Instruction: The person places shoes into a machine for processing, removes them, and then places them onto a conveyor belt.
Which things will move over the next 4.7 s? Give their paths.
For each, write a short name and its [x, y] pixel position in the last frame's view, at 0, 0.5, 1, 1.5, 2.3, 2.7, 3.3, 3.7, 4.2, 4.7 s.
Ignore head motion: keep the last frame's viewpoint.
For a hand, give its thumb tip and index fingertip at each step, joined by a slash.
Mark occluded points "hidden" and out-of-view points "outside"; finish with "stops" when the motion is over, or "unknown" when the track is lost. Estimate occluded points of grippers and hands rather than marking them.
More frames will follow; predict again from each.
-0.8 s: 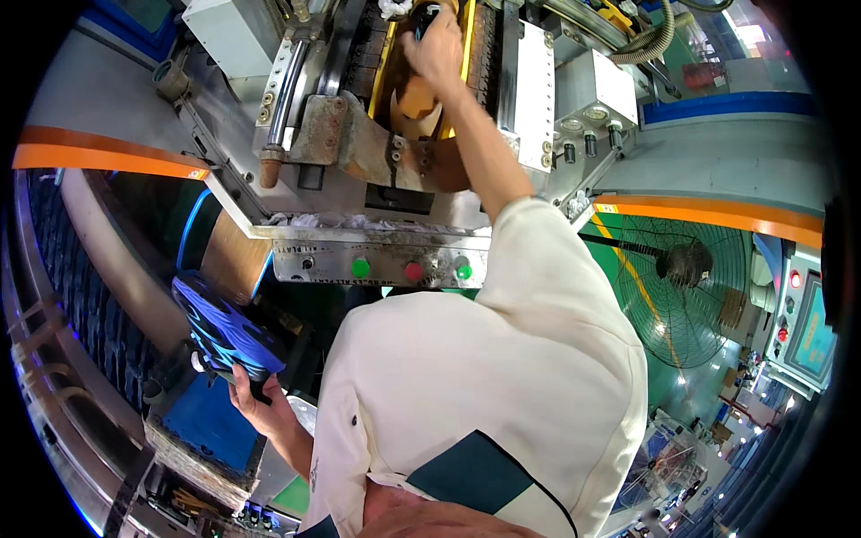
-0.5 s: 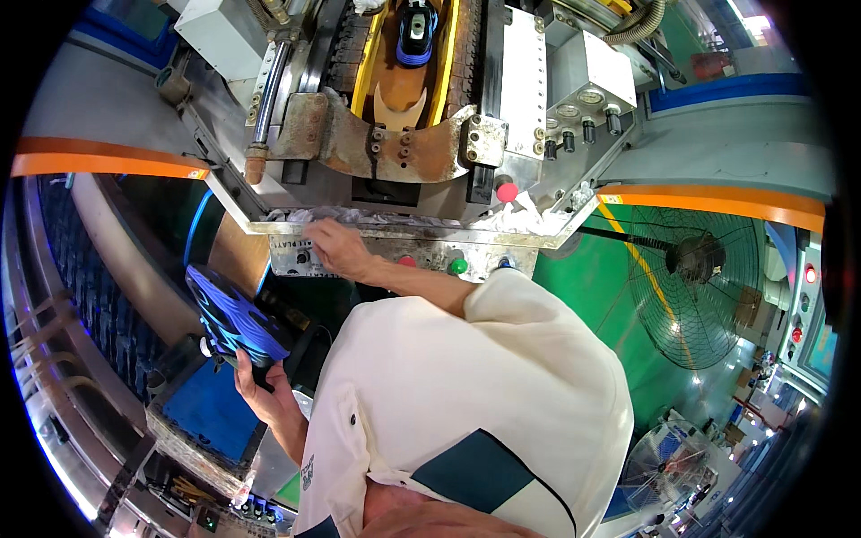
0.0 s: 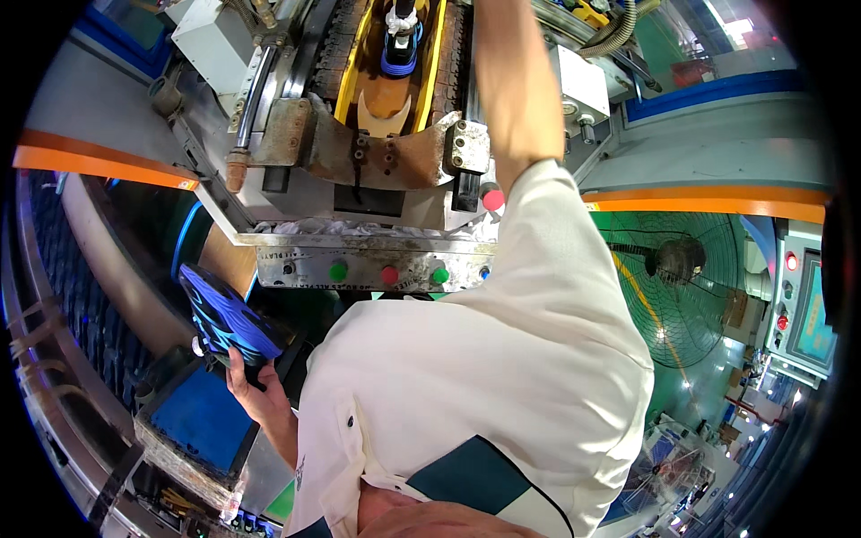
black and blue sneaker: [229, 323] [240, 342] [307, 413] [333, 479] [315, 478] [324, 476] [289, 510] stops
left hand: [230, 354]/[235, 340] [247, 375]/[247, 356] [317, 429]/[317, 417] [338, 485]/[338, 479] [316, 478]/[324, 482] [325, 471]/[337, 480] outside outside outside unknown

